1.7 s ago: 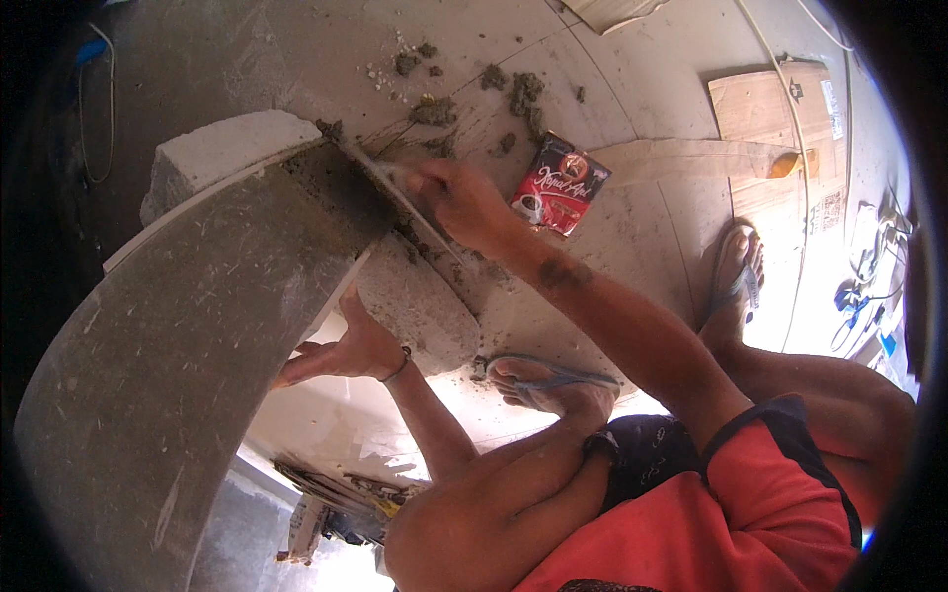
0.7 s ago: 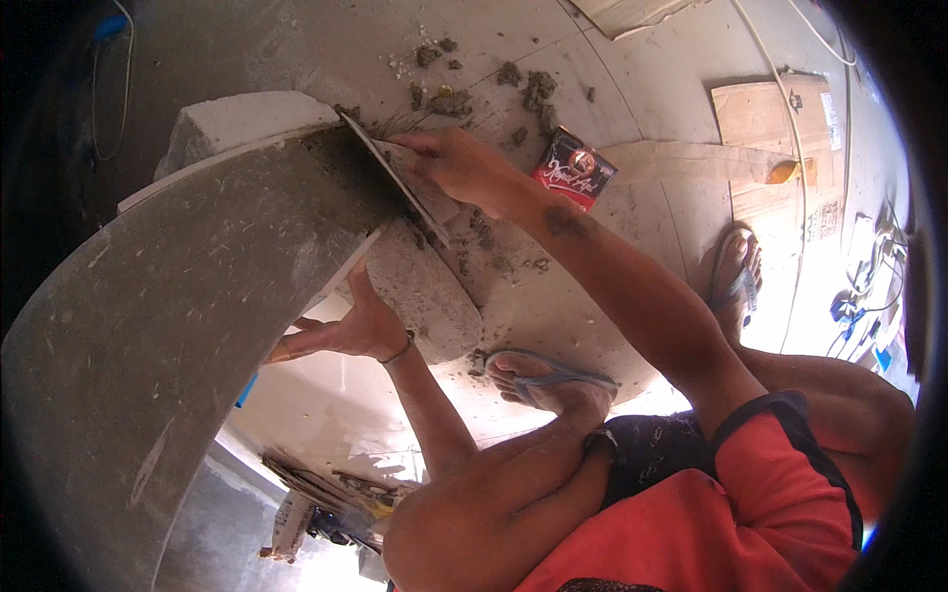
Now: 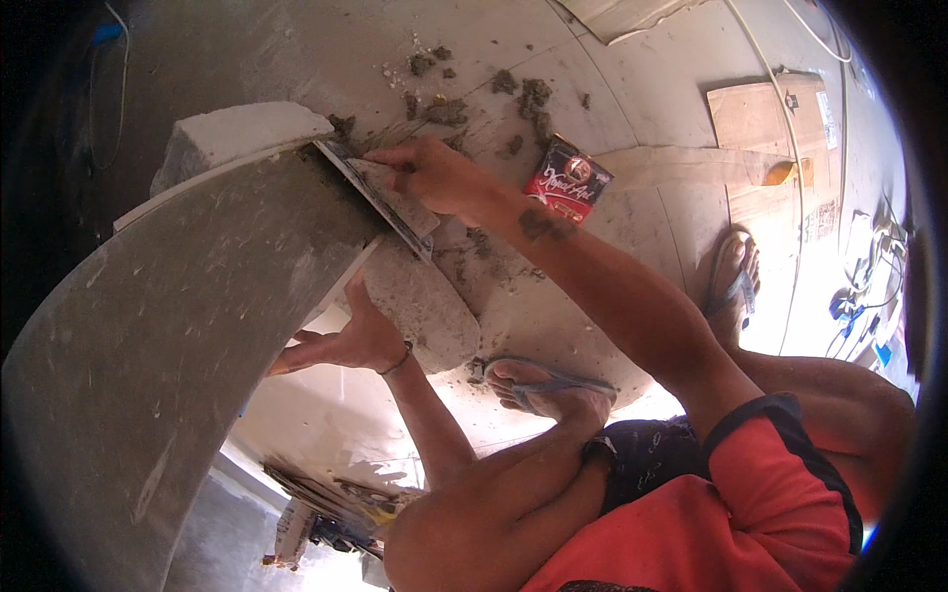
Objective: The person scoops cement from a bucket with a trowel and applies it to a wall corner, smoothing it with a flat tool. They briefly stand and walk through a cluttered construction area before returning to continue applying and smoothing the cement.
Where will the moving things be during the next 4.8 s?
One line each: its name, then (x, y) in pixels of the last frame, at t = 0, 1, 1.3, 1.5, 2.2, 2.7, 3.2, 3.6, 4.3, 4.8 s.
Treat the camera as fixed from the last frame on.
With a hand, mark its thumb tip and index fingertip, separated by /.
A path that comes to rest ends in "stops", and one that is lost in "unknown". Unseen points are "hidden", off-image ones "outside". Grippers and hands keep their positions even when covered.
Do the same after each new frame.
flat rectangular plastering trowel: (379, 198) (340, 225) (402, 201) (393, 197) (358, 217) (374, 208) (523, 128) (410, 193) (417, 194) (423, 158)
right hand: (385, 186)/(368, 166) (362, 212)/(330, 178) (416, 183)/(392, 161) (398, 180)/(378, 165) (382, 203)/(345, 177) (389, 190)/(360, 165) (549, 119)/(517, 85) (413, 175)/(383, 157) (416, 165)/(399, 161) (448, 139)/(410, 138)

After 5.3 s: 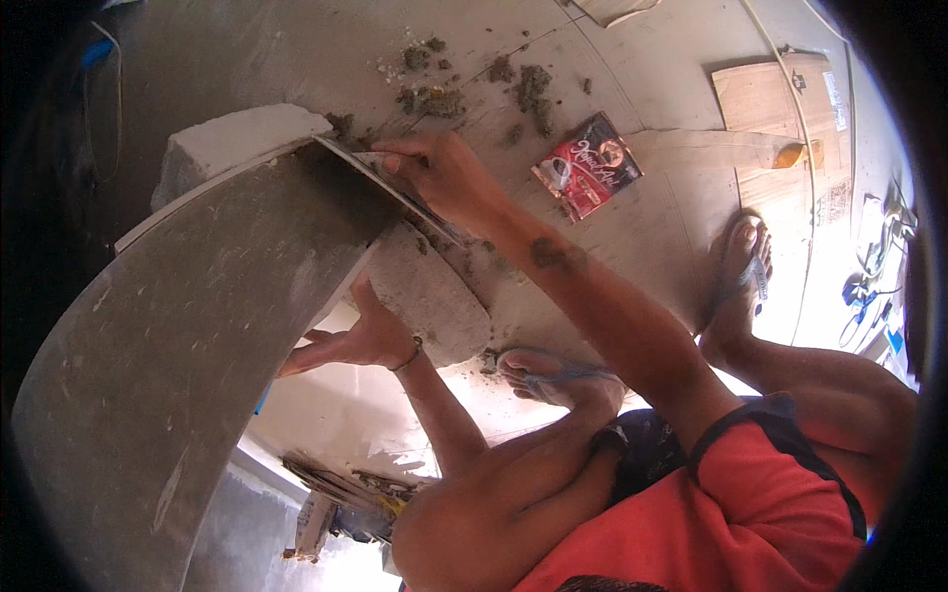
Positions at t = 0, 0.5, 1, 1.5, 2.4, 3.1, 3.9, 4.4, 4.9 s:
flat rectangular plastering trowel: (393, 192) (364, 202) (438, 152) (409, 158) (388, 146) (373, 145) (357, 155) (345, 155) (319, 140)
left hand: (368, 264)/(266, 365) (371, 260)/(271, 370) (370, 274)/(272, 360) (372, 259)/(269, 363) (376, 253)/(268, 362) (384, 253)/(268, 364) (368, 264)/(266, 367) stops
right hand: (391, 165)/(384, 155) (369, 178)/(356, 160) (450, 133)/(445, 105) (415, 140)/(399, 130) (389, 151)/(384, 119) (374, 147)/(371, 125) (362, 154)/(357, 137) (349, 155)/(345, 135) (337, 150)/(325, 112)

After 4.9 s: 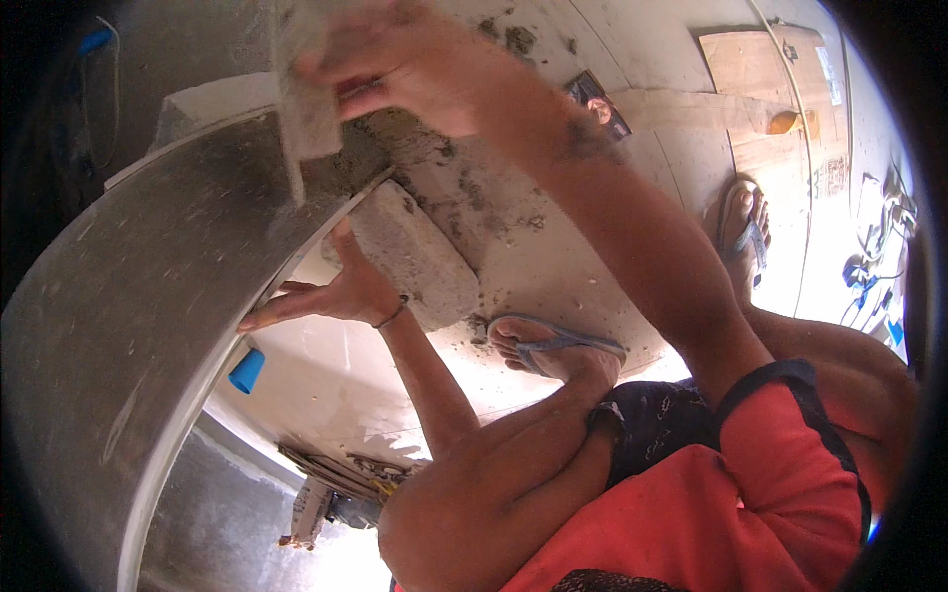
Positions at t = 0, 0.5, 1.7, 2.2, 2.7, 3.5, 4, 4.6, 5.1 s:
flat rectangular plastering trowel: (304, 92) (365, 101) (455, 6) (420, 143) (389, 104) (322, 137) (361, 55) (441, 148) (447, 229)
right hand: (320, 99)/(311, 67) (365, 100)/(362, 76) (466, 14)/(439, 4) (406, 114)/(415, 125) (377, 85)/(383, 98) (323, 114)/(334, 118) (328, 42)/(320, 64) (458, 143)/(429, 125) (450, 217)/(435, 168)

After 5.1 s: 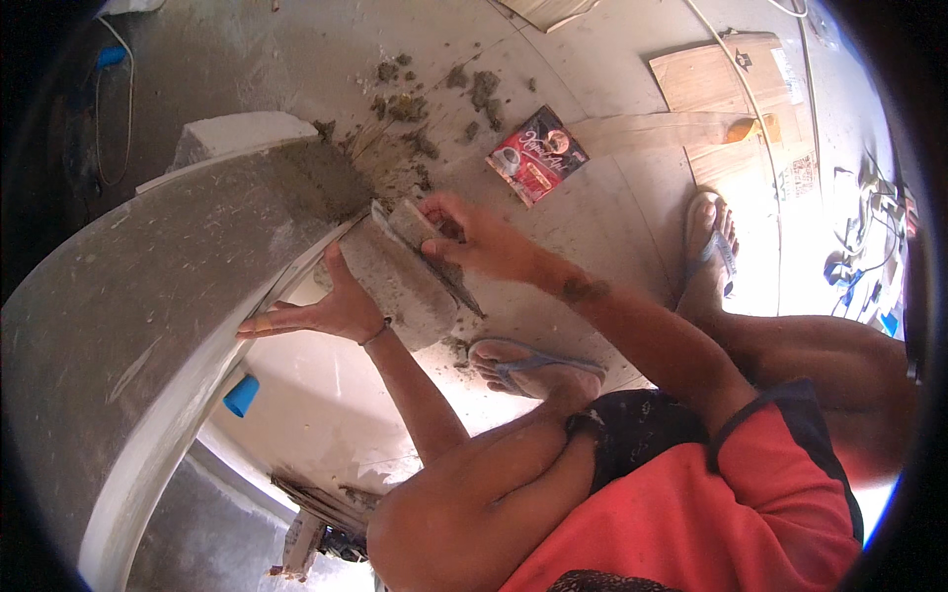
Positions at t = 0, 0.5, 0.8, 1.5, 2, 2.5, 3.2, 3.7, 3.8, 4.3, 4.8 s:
flat rectangular plastering trowel: (425, 255) (380, 263) (351, 227) (392, 229) (360, 224) (435, 176) (380, 173) (386, 167) (391, 173) (388, 118) (347, 134)
right hand: (428, 243)/(415, 201) (397, 273)/(369, 215) (354, 212)/(340, 150) (395, 207)/(388, 200) (360, 198)/(351, 203) (439, 156)/(432, 131) (378, 158)/(376, 140) (382, 154)/(380, 133) (392, 154)/(378, 138) (404, 143)/(389, 108) (377, 134)/(361, 108)

